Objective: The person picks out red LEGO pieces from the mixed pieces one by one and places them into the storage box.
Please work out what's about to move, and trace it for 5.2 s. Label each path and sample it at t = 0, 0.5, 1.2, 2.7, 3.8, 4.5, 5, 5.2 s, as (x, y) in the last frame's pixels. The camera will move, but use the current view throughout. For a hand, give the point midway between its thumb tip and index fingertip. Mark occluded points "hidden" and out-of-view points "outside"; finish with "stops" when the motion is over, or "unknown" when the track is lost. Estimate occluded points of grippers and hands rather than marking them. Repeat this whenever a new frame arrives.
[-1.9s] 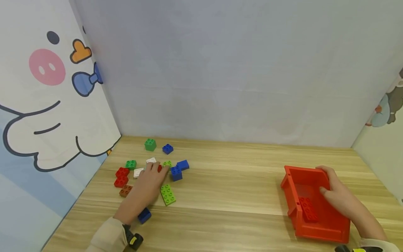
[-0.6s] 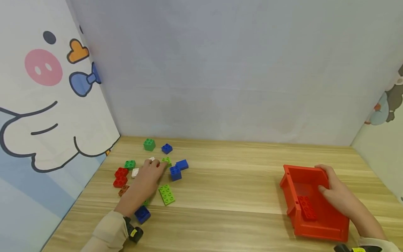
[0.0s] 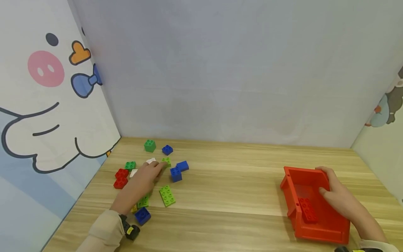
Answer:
small red LEGO brick: hidden hidden hidden (161, 169) (170, 169) (178, 171) (180, 174) (181, 175)
left hand: (164, 168) (163, 171) (162, 173) (165, 164) (175, 163) (182, 166) stops

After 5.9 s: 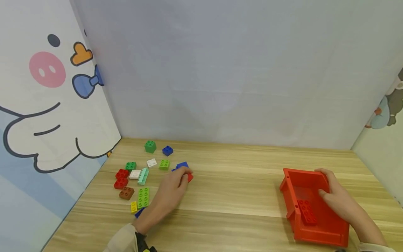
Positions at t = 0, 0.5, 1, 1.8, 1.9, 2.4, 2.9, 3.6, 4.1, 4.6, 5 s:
small red LEGO brick: (188, 178) (193, 179) (199, 185) (204, 191) (206, 191) (215, 192) (224, 194) (236, 194) (246, 195) (256, 193) (263, 193)
left hand: (189, 171) (196, 173) (202, 179) (208, 187) (209, 187) (218, 188) (227, 190) (238, 191) (248, 191) (257, 189) (263, 189)

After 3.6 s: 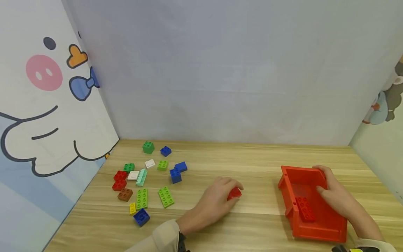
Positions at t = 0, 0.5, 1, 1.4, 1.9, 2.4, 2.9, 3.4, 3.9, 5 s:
small red LEGO brick: (234, 193) (244, 193) (254, 192) (261, 191) (268, 193) (279, 197) (293, 201) (306, 206) (316, 209) hidden
left hand: (236, 189) (246, 190) (255, 188) (262, 188) (268, 189) (278, 194) (289, 197) (301, 202) (311, 206) (314, 213)

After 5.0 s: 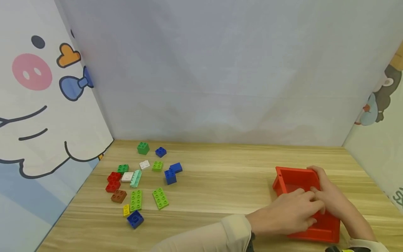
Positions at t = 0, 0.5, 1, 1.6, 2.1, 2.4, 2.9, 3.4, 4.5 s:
left hand: (308, 213) (303, 215) (301, 214) (302, 215) (291, 220) (284, 220) (277, 221) (266, 216) (238, 209)

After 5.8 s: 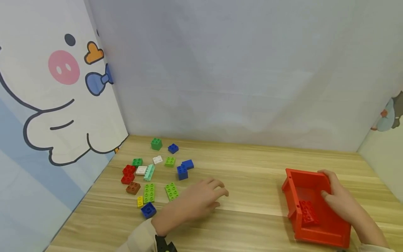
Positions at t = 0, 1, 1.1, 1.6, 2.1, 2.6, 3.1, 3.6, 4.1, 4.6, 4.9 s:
left hand: (220, 196) (196, 192) (194, 191) (184, 186) (176, 185) (165, 182) (152, 176) (139, 172) (137, 173) stops

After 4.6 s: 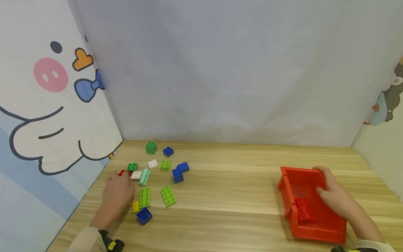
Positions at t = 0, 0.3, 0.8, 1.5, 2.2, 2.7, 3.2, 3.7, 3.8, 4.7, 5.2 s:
small red LEGO brick: hidden hidden hidden (130, 178) (144, 182) (152, 183) (162, 184) (170, 185) (172, 185) (200, 183) (209, 184)
left hand: (131, 177) (129, 178) (130, 178) (135, 172) (147, 172) (154, 172) (165, 176) (172, 178) (174, 178) (201, 178) (209, 179)

